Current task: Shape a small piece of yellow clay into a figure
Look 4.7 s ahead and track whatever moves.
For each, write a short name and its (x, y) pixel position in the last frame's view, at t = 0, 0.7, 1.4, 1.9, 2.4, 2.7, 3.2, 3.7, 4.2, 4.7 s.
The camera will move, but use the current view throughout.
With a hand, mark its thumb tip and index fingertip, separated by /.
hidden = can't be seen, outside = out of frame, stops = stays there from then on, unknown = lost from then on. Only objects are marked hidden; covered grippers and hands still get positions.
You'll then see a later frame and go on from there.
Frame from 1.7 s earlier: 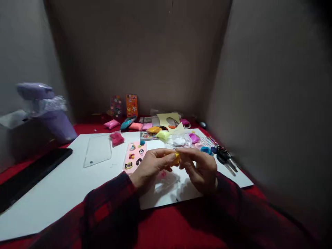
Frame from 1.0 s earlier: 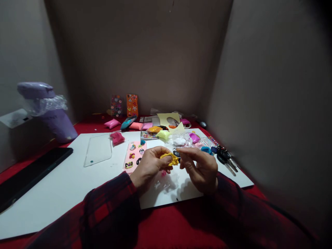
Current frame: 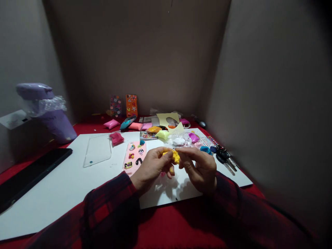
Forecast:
small piece of yellow clay: (175, 157) (175, 151) (173, 154) (175, 150) stops
left hand: (177, 150)/(180, 154) (177, 151)/(179, 147) (174, 149)/(173, 155) (174, 149)/(177, 148) (177, 157)/(177, 148) (176, 155)/(177, 151) (177, 153)/(177, 151) (176, 152)/(180, 149) (172, 147)/(177, 150) (171, 147)/(174, 149)
right hand: (182, 158)/(176, 151) (184, 155)/(180, 148) (184, 154)/(179, 147) (189, 151)/(179, 146) (180, 153)/(180, 153) (183, 149)/(181, 153) (183, 149)/(183, 159) (176, 153)/(175, 152) (177, 150)/(177, 141) (175, 152)/(173, 148)

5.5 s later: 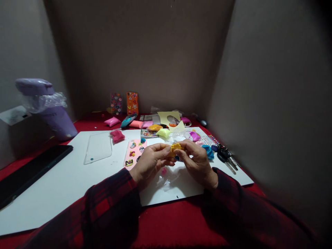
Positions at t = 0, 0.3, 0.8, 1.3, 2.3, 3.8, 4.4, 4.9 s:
small piece of yellow clay: (175, 148) (173, 148) (172, 148) (169, 147) (166, 145) (167, 148) stops
left hand: (175, 146)/(175, 149) (173, 145)/(174, 147) (173, 145)/(174, 149) (170, 144)/(171, 149) (166, 139)/(168, 144) (170, 142)/(169, 147) stops
right hand: (177, 149)/(175, 149) (179, 149)/(172, 146) (177, 150)/(172, 149) (176, 152)/(169, 146) (173, 154)/(167, 144) (168, 159)/(164, 144) stops

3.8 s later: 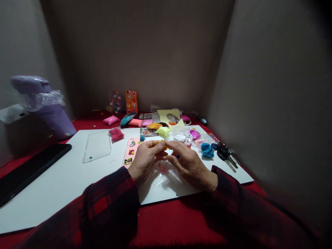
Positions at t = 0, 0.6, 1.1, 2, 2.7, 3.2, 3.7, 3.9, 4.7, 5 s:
small piece of yellow clay: (165, 147) (165, 148) (166, 148) (166, 149) (162, 139) (169, 148) (169, 148) (171, 148) (168, 144) (170, 148)
left hand: (169, 140)/(168, 146) (169, 142)/(168, 146) (168, 142)/(167, 147) (170, 143)/(167, 149) (162, 134)/(163, 139) (171, 142)/(171, 147) (175, 143)/(176, 146) (176, 146)/(181, 146) (173, 142)/(176, 145) (173, 143)/(173, 151)
right hand: (167, 157)/(163, 143) (169, 156)/(163, 144) (168, 156)/(164, 144) (167, 158)/(164, 145) (176, 149)/(172, 140) (174, 152)/(172, 143) (174, 153)/(173, 149) (173, 152)/(175, 149) (178, 150)/(170, 144) (182, 148)/(179, 141)

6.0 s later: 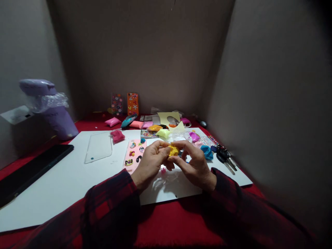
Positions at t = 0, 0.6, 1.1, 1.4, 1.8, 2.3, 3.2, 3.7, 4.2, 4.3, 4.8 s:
small piece of yellow clay: (173, 151) (173, 151) (172, 148) (173, 147) (172, 145) (167, 142) (167, 144) (170, 143) (169, 150) (170, 151) (178, 150)
left hand: (173, 146)/(173, 147) (171, 144)/(174, 153) (172, 144)/(168, 147) (171, 142)/(168, 147) (176, 141)/(173, 143) (170, 137)/(169, 142) (173, 140)/(171, 144) (173, 136)/(173, 145) (178, 146)/(172, 145) (177, 145)/(171, 150) (173, 142)/(177, 146)
right hand: (172, 156)/(172, 146) (176, 153)/(175, 148) (175, 152)/(172, 140) (172, 152)/(171, 141) (176, 150)/(172, 146) (177, 147)/(175, 134) (171, 153)/(173, 144) (172, 151)/(170, 141) (171, 159)/(173, 145) (171, 162)/(173, 146) (181, 152)/(178, 144)

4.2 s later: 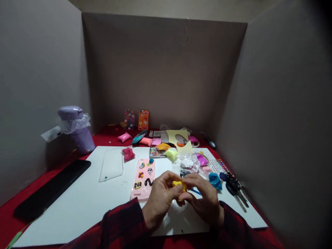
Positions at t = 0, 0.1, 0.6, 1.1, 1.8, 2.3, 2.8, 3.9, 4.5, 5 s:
small piece of yellow clay: (179, 187) (181, 189) (188, 188) (185, 187) (179, 179) (182, 181) (185, 181) (178, 180) (177, 178) (180, 176)
left hand: (188, 185)/(182, 180) (188, 184)/(181, 185) (184, 180)/(186, 181) (186, 179)/(190, 186) (176, 168)/(185, 175) (179, 172)/(187, 180) (183, 177)/(187, 186) (191, 186)/(185, 177) (181, 174)/(181, 184) (178, 170)/(185, 183)
right hand: (181, 197)/(184, 183) (181, 202)/(184, 185) (190, 191)/(188, 180) (182, 194)/(179, 178) (179, 189)/(181, 170) (180, 186)/(180, 174) (183, 184)/(180, 178) (182, 186)/(181, 181) (179, 189)/(180, 176) (185, 181)/(181, 170)

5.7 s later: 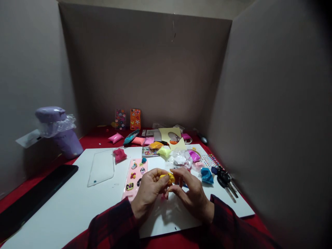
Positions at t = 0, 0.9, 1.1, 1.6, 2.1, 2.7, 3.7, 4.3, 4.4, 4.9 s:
left hand: (172, 174)/(170, 177) (172, 173)/(173, 171) (172, 173)/(177, 177) (170, 170)/(169, 183) (167, 168)/(174, 187) (171, 173)/(173, 187) (170, 168)/(174, 181) (174, 177)/(178, 176) (174, 177)/(178, 176) (164, 165)/(178, 166)
right hand: (170, 185)/(171, 172) (175, 178)/(173, 172) (175, 181)/(171, 175) (172, 185)/(168, 169) (174, 184)/(169, 169) (173, 183)/(170, 170) (172, 188)/(168, 175) (174, 184)/(170, 172) (173, 185)/(170, 173) (170, 184)/(173, 165)

